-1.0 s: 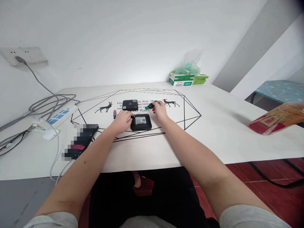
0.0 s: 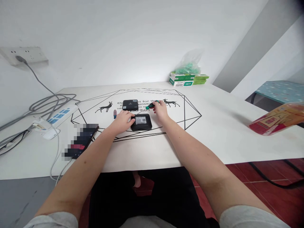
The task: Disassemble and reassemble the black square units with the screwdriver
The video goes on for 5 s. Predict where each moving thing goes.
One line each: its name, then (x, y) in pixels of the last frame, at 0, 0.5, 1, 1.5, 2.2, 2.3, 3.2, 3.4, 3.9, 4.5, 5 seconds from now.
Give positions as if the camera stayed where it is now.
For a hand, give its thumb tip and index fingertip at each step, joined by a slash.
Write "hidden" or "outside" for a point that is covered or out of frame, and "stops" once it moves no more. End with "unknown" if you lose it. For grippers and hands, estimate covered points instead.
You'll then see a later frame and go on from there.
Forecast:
green and black screwdriver: (148, 108) (147, 109) (146, 111) (145, 111) (140, 109) (140, 110) (156, 104) (156, 105) (160, 106) (159, 107) (162, 104)
left hand: (133, 119)/(135, 117) (131, 118)/(133, 117) (133, 119)/(135, 117) (134, 120)/(136, 116) (120, 116)/(124, 112) (121, 116)/(125, 113) (125, 121)/(134, 115) (125, 122)/(135, 116) (127, 121)/(133, 115) (128, 121)/(134, 115) (139, 131)/(136, 112)
right hand: (153, 102)/(155, 103) (151, 103)/(153, 104) (149, 104)/(150, 106) (148, 105)/(149, 106) (144, 107)/(146, 106) (143, 108)/(145, 107) (162, 100)/(163, 100) (163, 100)/(164, 100) (165, 100)/(165, 101) (164, 100)/(163, 100) (167, 98)/(171, 96)

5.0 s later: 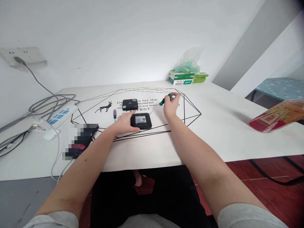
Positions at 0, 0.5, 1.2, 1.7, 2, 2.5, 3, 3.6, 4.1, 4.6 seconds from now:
green and black screwdriver: (161, 103) (158, 103) (154, 103) (152, 103) (150, 104) stops
right hand: (166, 97)/(171, 95) (161, 95)/(163, 90) (153, 96)/(155, 89) (151, 97)/(153, 89) (148, 100)/(149, 91) (147, 100)/(149, 92) (148, 97)/(150, 94) (150, 97)/(146, 93) (153, 95)/(149, 93) (150, 96)/(150, 94)

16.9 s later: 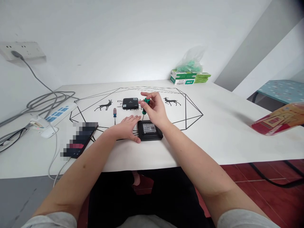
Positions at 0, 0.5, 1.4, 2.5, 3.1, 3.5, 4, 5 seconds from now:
right hand: (141, 102)/(144, 100) (141, 103)/(137, 98) (141, 103)/(142, 100) (140, 103)/(145, 100) (143, 101)/(139, 98) (141, 103)/(143, 100) (139, 104)/(140, 102) (138, 105)/(138, 97)

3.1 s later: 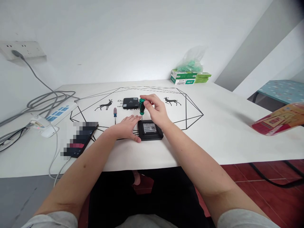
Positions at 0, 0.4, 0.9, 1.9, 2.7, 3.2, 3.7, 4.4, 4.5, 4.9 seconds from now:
green and black screwdriver: (142, 110) (143, 110) (143, 111) (143, 110) (144, 109) (165, 117) (163, 120) (158, 128) stops
black square unit: (150, 129) (150, 130) (150, 129) (150, 129) (150, 129) (152, 129) (139, 111) (140, 117) (142, 117) (147, 111)
left hand: (143, 142)/(142, 116) (143, 143)/(141, 116) (143, 143)/(141, 116) (142, 143)/(141, 116) (142, 143)/(141, 117) (155, 142)/(155, 121) (143, 115)/(134, 101) (137, 110)/(133, 104) (138, 113)/(134, 106) (138, 119)/(136, 110)
right hand: (144, 101)/(139, 98) (141, 103)/(144, 100) (140, 104)/(140, 102) (139, 105)/(138, 96) (141, 102)/(143, 94) (158, 110)/(158, 107) unknown

